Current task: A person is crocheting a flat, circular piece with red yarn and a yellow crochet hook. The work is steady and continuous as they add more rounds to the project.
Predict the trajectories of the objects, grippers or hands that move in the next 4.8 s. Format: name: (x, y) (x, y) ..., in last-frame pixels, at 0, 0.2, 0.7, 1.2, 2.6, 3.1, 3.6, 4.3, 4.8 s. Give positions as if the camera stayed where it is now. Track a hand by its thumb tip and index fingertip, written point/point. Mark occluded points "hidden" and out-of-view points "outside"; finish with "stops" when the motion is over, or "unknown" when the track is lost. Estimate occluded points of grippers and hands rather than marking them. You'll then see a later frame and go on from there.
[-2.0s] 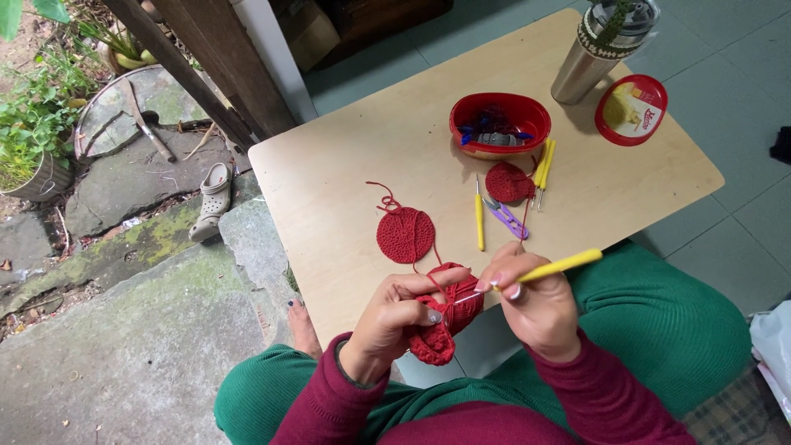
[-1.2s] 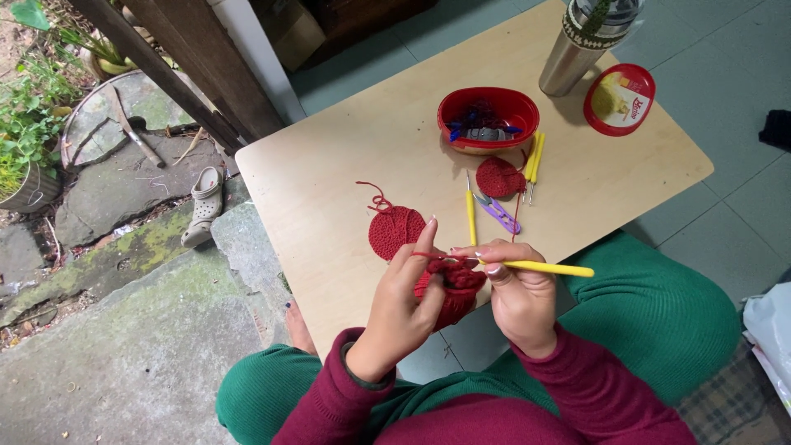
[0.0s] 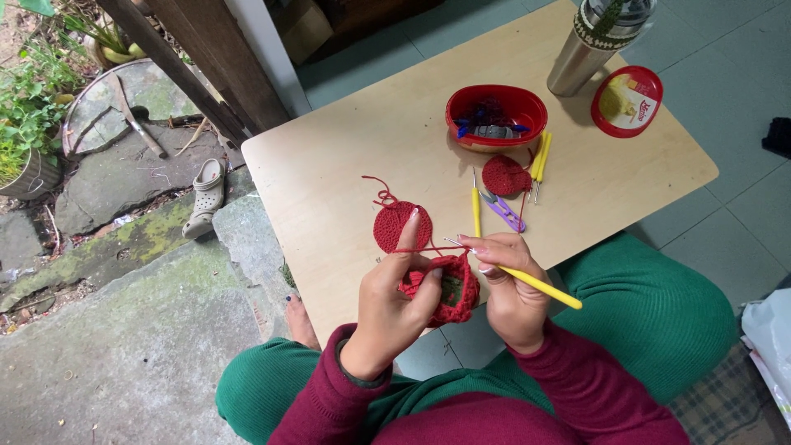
yellow crochet hook: (517, 273) (510, 271) (495, 250) (520, 282) (503, 311) (512, 259) (497, 274) (504, 300) (513, 246)
red crochet piece with green center: (442, 289) (444, 290) (439, 296) (445, 303) (438, 300) (426, 287) (439, 303) (437, 305) (476, 291)
left hand: (444, 271)/(442, 254) (429, 272)/(408, 217) (429, 271)/(432, 240) (447, 276)/(434, 232) (438, 289)/(421, 218) (415, 269)/(403, 207) (436, 287)/(397, 213) (448, 291)/(364, 231) (401, 314)/(404, 295)
right hand: (485, 256)/(471, 258) (477, 256)/(467, 258) (489, 255)/(479, 254) (489, 277)/(478, 285) (462, 291)/(459, 294) (487, 264)/(469, 269) (472, 280)/(457, 281) (474, 283)/(463, 293) (489, 249)/(479, 251)

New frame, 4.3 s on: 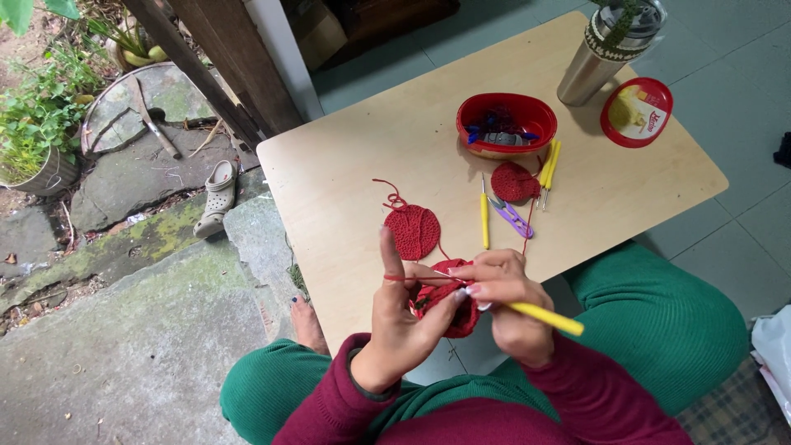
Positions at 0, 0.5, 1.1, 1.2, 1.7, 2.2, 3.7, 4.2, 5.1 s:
yellow crochet hook: (514, 304) (524, 251) (510, 251) (511, 250) (506, 290) (515, 270) (517, 269) (513, 297) (527, 288)
red crochet piece with green center: (447, 307) (486, 295) (491, 309) (490, 307) (451, 299) (453, 304) (428, 321) (451, 305) (452, 302)
left hand: (458, 294)/(378, 232) (412, 315)/(414, 297) (446, 308)/(436, 292) (438, 295)/(450, 288) (456, 274)/(442, 226) (460, 290)/(440, 230) (436, 308)/(447, 248) (463, 289)/(454, 239) (451, 286)/(438, 244)
right hand: (485, 287)/(473, 296) (500, 254)/(489, 255) (487, 262)/(475, 261) (485, 259)/(473, 260) (469, 279)/(460, 273) (491, 274)/(479, 277) (500, 277)/(487, 283) (482, 290)/(472, 288) (494, 284)/(491, 287)

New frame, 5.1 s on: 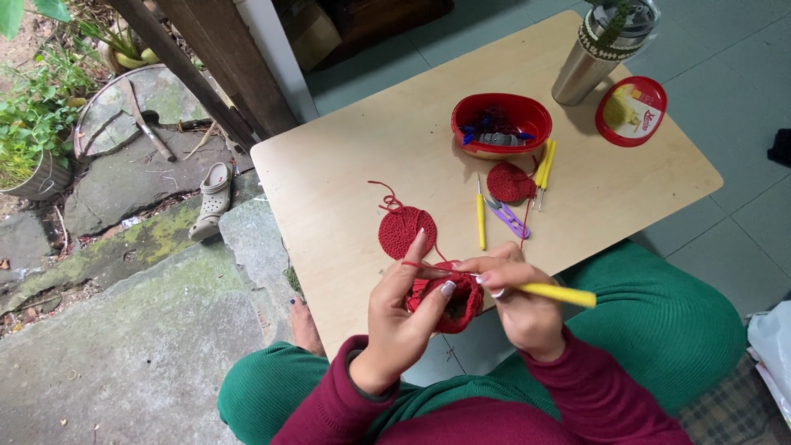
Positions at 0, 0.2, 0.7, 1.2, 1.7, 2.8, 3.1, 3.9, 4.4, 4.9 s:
yellow crochet hook: (524, 287) (526, 330) (516, 253) (519, 311) (541, 303) (537, 282) (529, 273) (536, 297) (514, 255) (513, 303)
red crochet piece with green center: (449, 302) (465, 309) (449, 312) (448, 299) (446, 311) (464, 313) (449, 307) (437, 313) (445, 309) (458, 304)
left hand: (448, 285)/(434, 244) (460, 290)/(463, 274) (447, 292)/(433, 234) (453, 289)/(425, 230) (455, 312)/(445, 235) (469, 297)/(458, 241) (455, 288)/(437, 234) (446, 293)/(433, 235) (453, 291)/(436, 235) (461, 287)/(455, 263)
right hand: (491, 283)/(487, 287) (499, 311)/(486, 309) (511, 263)/(494, 269) (489, 284)/(472, 291) (498, 309)/(482, 306) (509, 294)/(508, 288) (505, 281)/(503, 275) (503, 285)/(498, 302) (508, 264)/(495, 260) (481, 287)/(475, 289)

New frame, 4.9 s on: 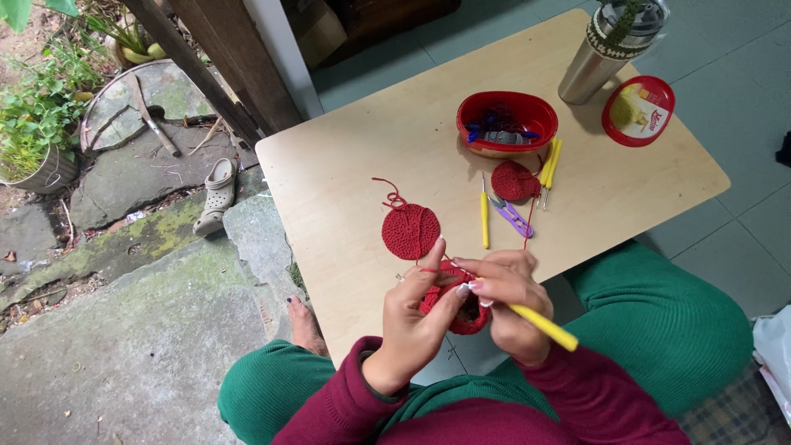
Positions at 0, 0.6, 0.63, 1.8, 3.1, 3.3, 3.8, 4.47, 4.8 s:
yellow crochet hook: (515, 307) (521, 260) (522, 260) (541, 279) (528, 281) (530, 286) (537, 286) (538, 276) (526, 269)
red crochet piece with green center: (460, 307) (455, 319) (454, 321) (442, 299) (445, 307) (441, 308) (439, 309) (440, 310) (469, 317)
left hand: (462, 289)/(457, 265) (455, 296)/(458, 251) (455, 297)/(458, 251) (458, 291)/(455, 278) (453, 288)/(442, 245) (454, 290)/(444, 248) (454, 291)/(445, 251) (454, 292)/(440, 240) (467, 296)/(457, 248)
right hand: (482, 289)/(477, 292) (512, 274)/(496, 275) (513, 276)/(497, 276) (518, 293)/(490, 287) (500, 286)/(495, 278) (503, 292)/(496, 286) (503, 287)/(498, 288) (510, 284)/(500, 276) (507, 280)/(503, 269)

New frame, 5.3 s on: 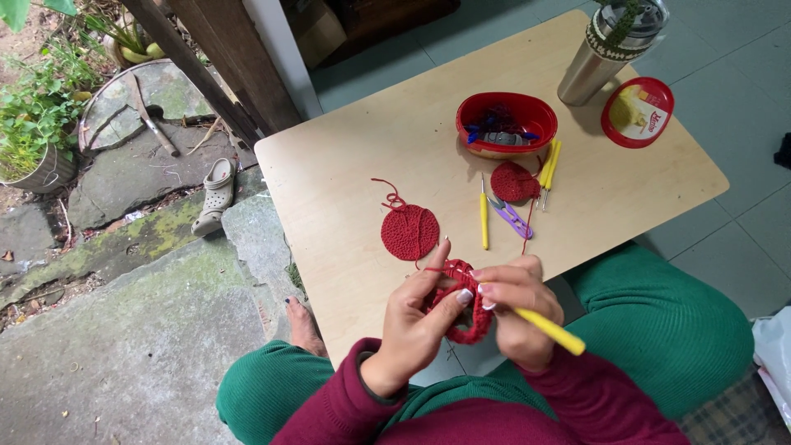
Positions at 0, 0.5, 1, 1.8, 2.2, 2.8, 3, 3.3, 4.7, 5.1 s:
yellow crochet hook: (519, 310) (533, 288) (543, 273) (505, 337) (537, 301) (526, 277) (519, 306) (542, 306) (537, 278) (531, 271)
red crochet piece with green center: (462, 311) (453, 315) (441, 326) (448, 317) (436, 328) (441, 330) (446, 314) (441, 336) (478, 304) (449, 314)
left hand: (466, 295)/(445, 244) (458, 293)/(443, 241) (459, 301)/(461, 262) (463, 300)/(461, 276) (453, 309)/(444, 239) (463, 317)/(459, 248) (462, 301)/(441, 237) (455, 317)/(463, 248) (461, 295)/(464, 273) (442, 288)/(436, 244)
right hand: (489, 290)/(485, 296) (509, 296)/(508, 287) (516, 286)/(511, 280) (489, 309)/(473, 314) (506, 301)/(500, 305) (510, 291)/(499, 287) (495, 298)/(483, 297) (507, 304)/(503, 306) (505, 287)/(509, 278) (508, 284)/(494, 278)

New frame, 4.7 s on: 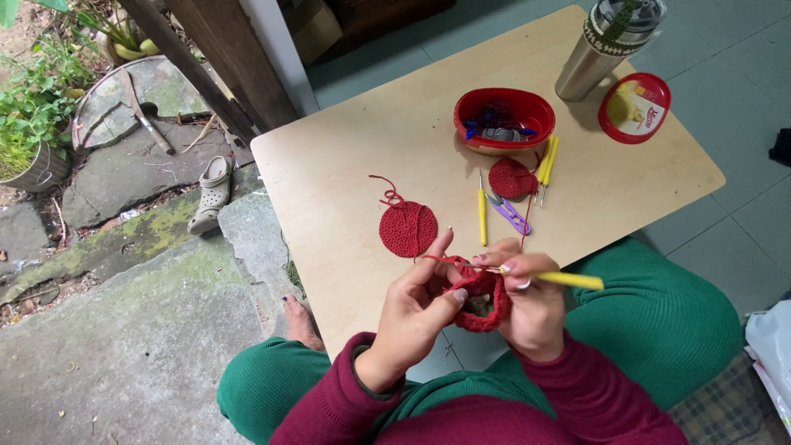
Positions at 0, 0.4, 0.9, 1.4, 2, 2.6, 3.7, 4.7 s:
yellow crochet hook: (536, 274) (531, 267) (509, 318) (546, 291) (521, 259) (535, 339) (545, 274) (523, 310)
red crochet piece with green center: (477, 300) (448, 310) (447, 301) (461, 310) (453, 300) (470, 319) (446, 310) (458, 303)
left hand: (460, 292)/(463, 270) (441, 285)/(434, 240) (446, 281)/(445, 266) (456, 301)/(428, 218) (461, 290)/(424, 212) (476, 316)/(464, 233) (458, 296)/(432, 225) (467, 291)/(432, 226)
right hand: (504, 283)/(509, 274) (507, 280)/(494, 274) (487, 284)/(466, 288) (507, 294)/(492, 295) (508, 266)/(498, 268) (501, 321)/(493, 325) (519, 282)/(514, 284) (495, 290)/(486, 298)

